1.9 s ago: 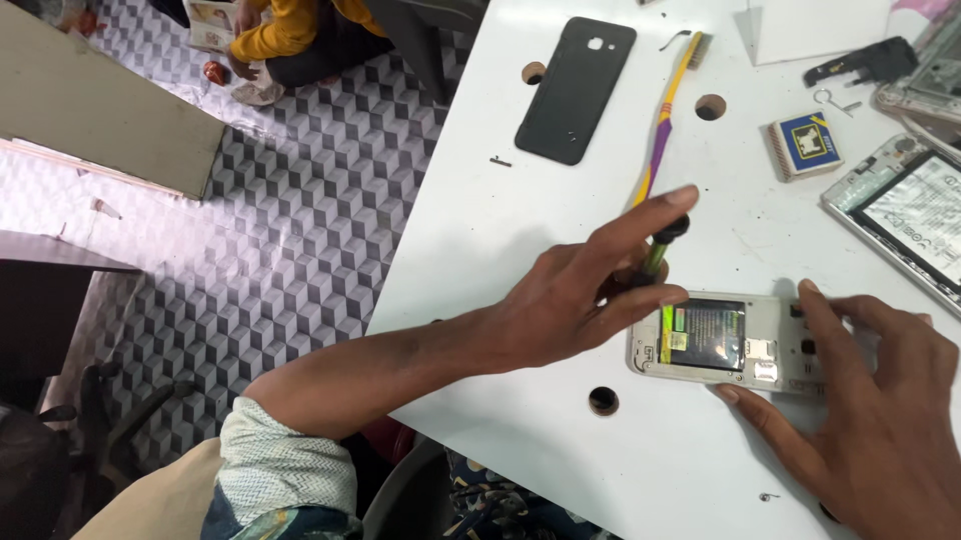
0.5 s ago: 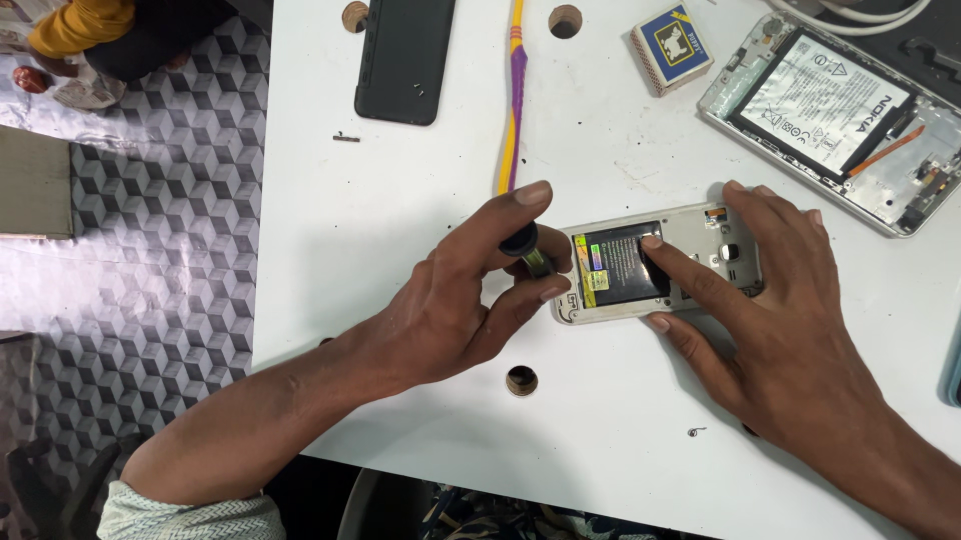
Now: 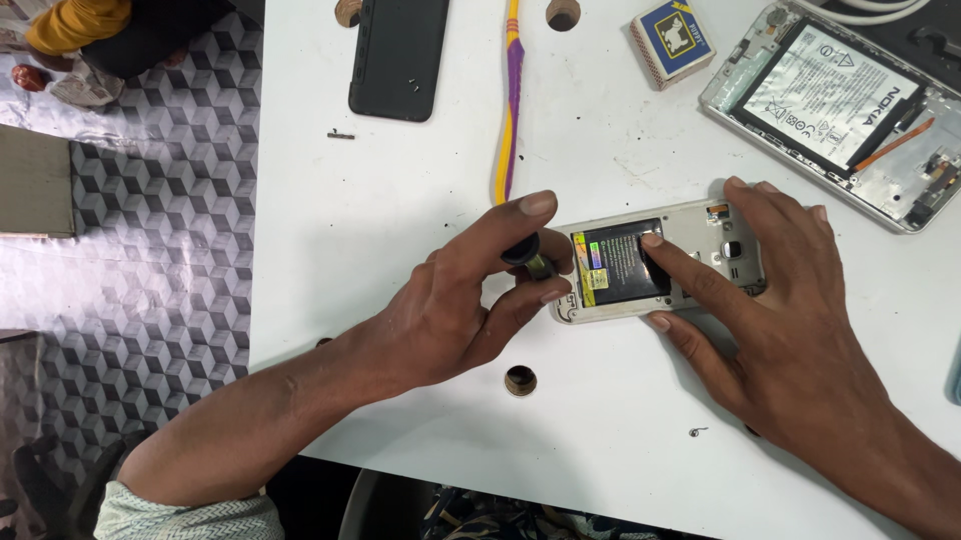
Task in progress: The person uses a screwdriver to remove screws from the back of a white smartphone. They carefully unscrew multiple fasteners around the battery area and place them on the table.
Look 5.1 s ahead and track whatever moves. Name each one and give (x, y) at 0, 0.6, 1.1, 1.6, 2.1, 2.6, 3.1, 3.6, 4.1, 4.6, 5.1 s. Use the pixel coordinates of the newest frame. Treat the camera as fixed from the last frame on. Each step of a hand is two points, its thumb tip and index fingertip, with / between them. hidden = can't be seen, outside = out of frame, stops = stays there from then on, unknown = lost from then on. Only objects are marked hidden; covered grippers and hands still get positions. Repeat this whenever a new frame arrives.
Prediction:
green and black screwdriver: (533, 262) (542, 272) (559, 245) (600, 265) (584, 280) (543, 271) (569, 297) (532, 293) (522, 301) (480, 305) (565, 312)
white smartphone with exposed black battery: (662, 260) (664, 262) (661, 260) (663, 260) (662, 262) (661, 264) (659, 265) (675, 268) stops
left hand: (558, 293)/(539, 209) (561, 295)/(551, 220) (567, 308)/(581, 251) (584, 322)/(608, 272) (571, 312)/(594, 242) (566, 318)/(549, 222) (561, 318)/(576, 285) (564, 306)/(561, 253) (537, 313)/(534, 270) (527, 313)/(524, 279) (578, 319)/(599, 282)
right hand: (664, 336)/(651, 260) (663, 338)/(651, 260) (663, 336)/(651, 259) (662, 336)/(653, 258) (664, 339)/(653, 262) (659, 338)/(653, 260) (658, 339)/(653, 258) (674, 338)/(677, 257) (679, 340)/(679, 263) (677, 340)/(676, 263) (684, 339)/(687, 258)

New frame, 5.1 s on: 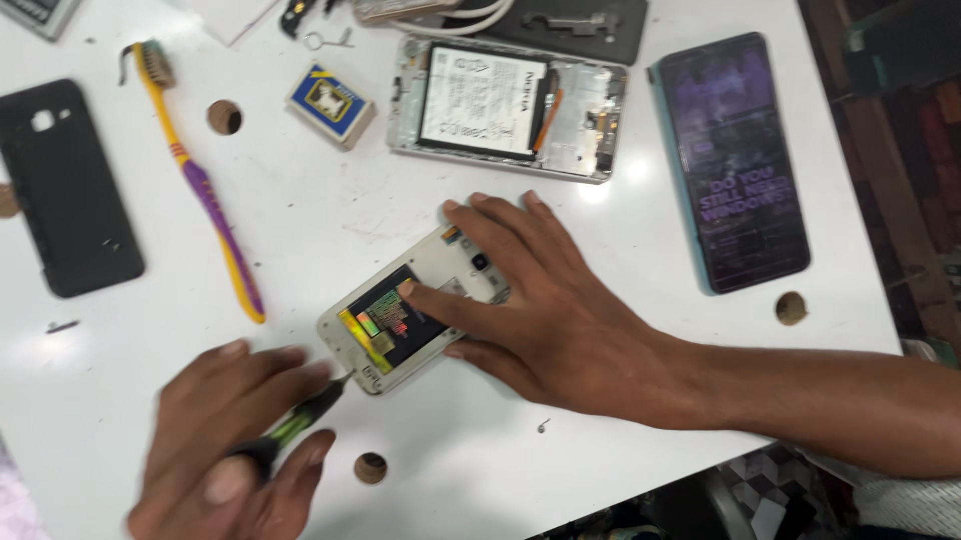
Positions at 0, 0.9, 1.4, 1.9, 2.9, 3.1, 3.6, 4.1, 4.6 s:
green and black screwdriver: (293, 426) (277, 421) (270, 450) (273, 435) (304, 414) (289, 410) (284, 414) (286, 411) (279, 414)
left hand: (342, 406)/(274, 402) (314, 436)/(226, 419) (340, 446)/(269, 445) (320, 430)/(228, 430) (333, 435)/(294, 421) (332, 420)/(285, 403) (333, 421)/(281, 407) (329, 422)/(295, 406) (326, 423)/(271, 417)
right hand: (456, 362)/(409, 300) (444, 373)/(397, 307) (445, 375)/(395, 310) (438, 376)/(391, 308) (444, 377)/(397, 312) (440, 376)/(391, 313) (444, 376)/(395, 314) stops

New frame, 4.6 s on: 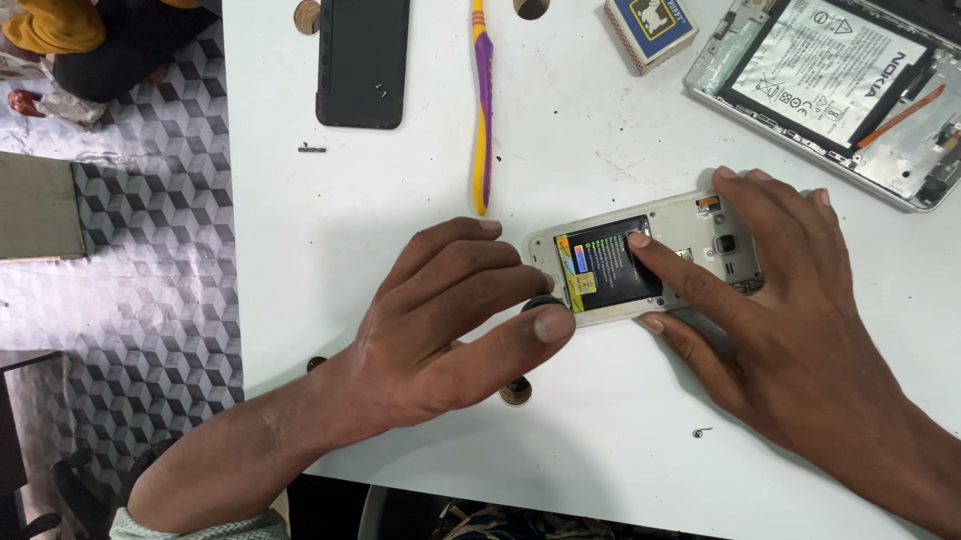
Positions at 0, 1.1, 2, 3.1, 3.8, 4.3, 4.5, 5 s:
green and black screwdriver: (544, 305) (539, 308) (536, 312) (537, 311) (453, 306) (239, 53) (242, 57) (267, 73)
tiny metal screw: hidden hidden hidden hidden (517, 276) (356, 119) (351, 118) hidden
left hand: (563, 332)/(563, 307) (561, 340)/(560, 312) (559, 387)/(555, 325) (563, 388)/(562, 316) (513, 311)/(484, 286) (303, 72)/(118, 26) (300, 78)/(101, 30) (322, 94)/(273, 60)

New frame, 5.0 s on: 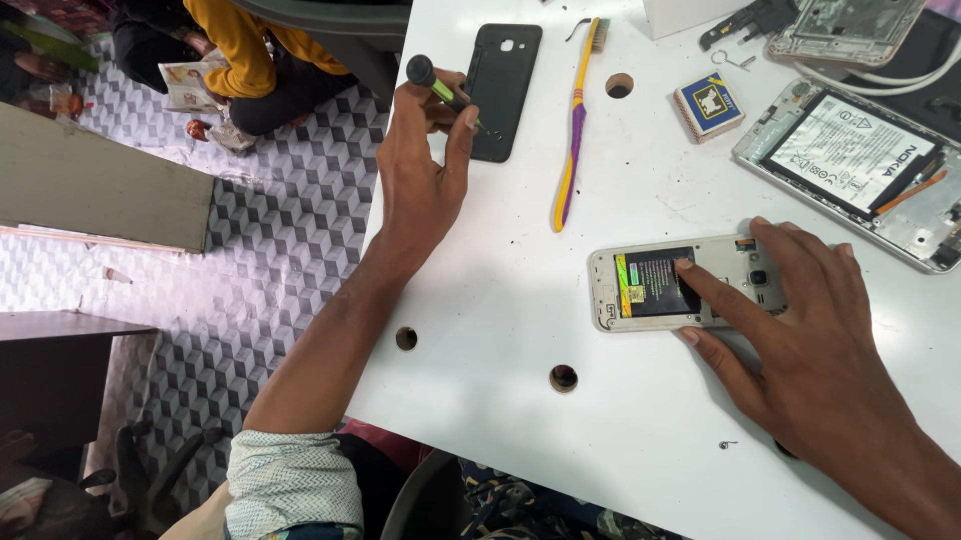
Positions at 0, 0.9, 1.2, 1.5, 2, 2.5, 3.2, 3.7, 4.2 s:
green and black screwdriver: (443, 91) (421, 100) (421, 97) (414, 92) (411, 95) (413, 94) (576, 266) (591, 303) (591, 307)
white smartphone with exposed black battery: (689, 280) (688, 279) (689, 280) (688, 281) (687, 281) (689, 281) (702, 289) stops
left hand: (472, 111)/(450, 83) (448, 104)/(432, 82) (448, 103)/(433, 83) (443, 99)/(427, 77) (439, 102)/(424, 78) (437, 99)/(430, 83) (587, 296)/(572, 235) (600, 324)/(589, 276) (604, 327)/(601, 298)

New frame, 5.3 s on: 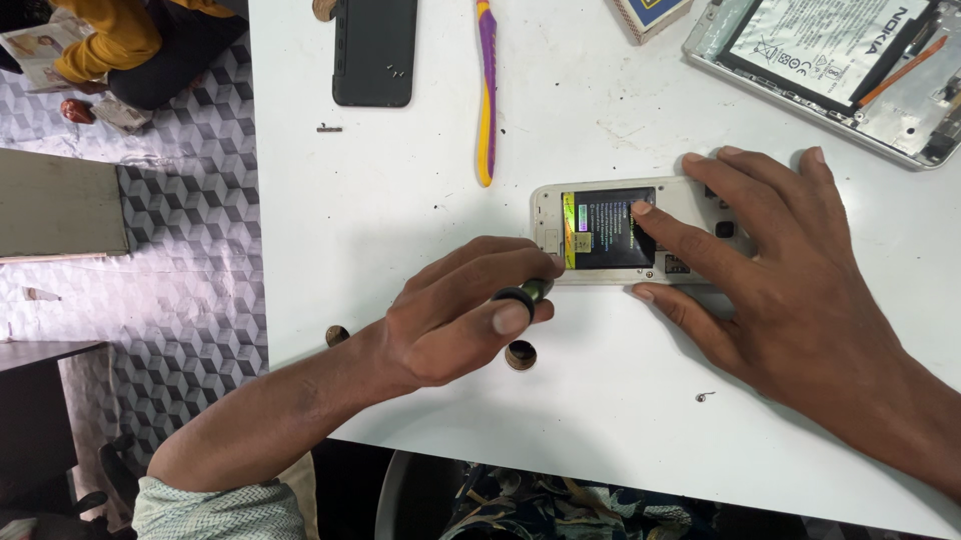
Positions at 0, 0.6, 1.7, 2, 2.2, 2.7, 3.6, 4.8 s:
green and black screwdriver: (527, 295) (535, 284) (548, 308) (544, 313) (555, 297) (534, 321) (543, 316) (555, 326)
left hand: (554, 306)/(537, 297) (560, 312)/(556, 280) (566, 330)/(535, 311) (559, 328)/(547, 303) (563, 330)/(564, 306) (563, 336)/(549, 327) (578, 340)/(557, 331) (568, 348)/(563, 335)

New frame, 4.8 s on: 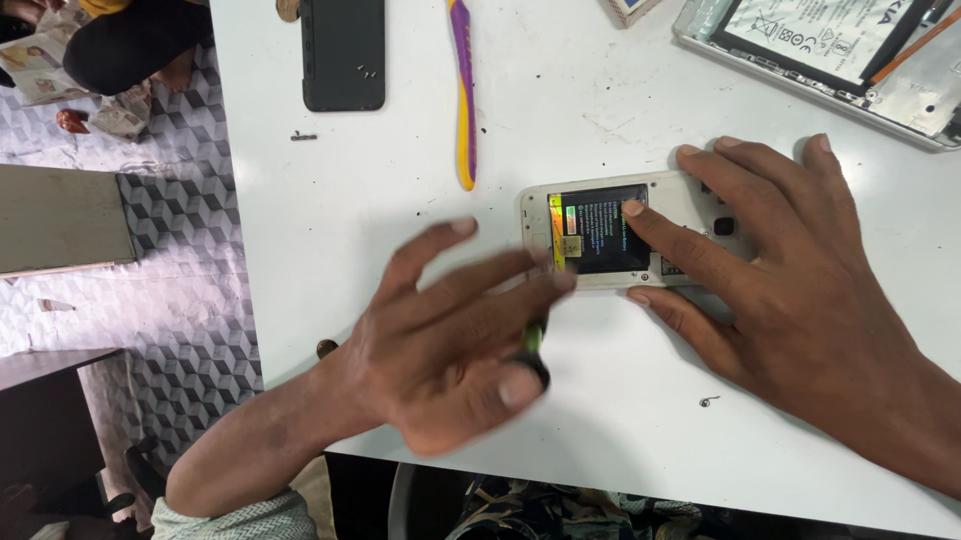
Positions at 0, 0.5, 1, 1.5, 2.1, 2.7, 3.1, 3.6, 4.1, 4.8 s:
green and black screwdriver: (533, 341) (536, 335) (514, 333) (515, 341) (530, 335) (508, 342) (497, 350) (503, 339) (455, 343) (270, 93)
tiny metal screw: hidden hidden hidden hidden hidden (544, 282) (544, 282) (543, 283) (525, 270) (366, 109)
left hand: (553, 357)/(534, 357) (554, 337)/(529, 353) (560, 344)/(530, 347) (557, 352)/(525, 353) (585, 352)/(555, 352) (562, 353)/(533, 343) (551, 358)/(519, 367) (550, 354)/(533, 339) (519, 327)/(443, 346) (322, 97)/(255, 64)

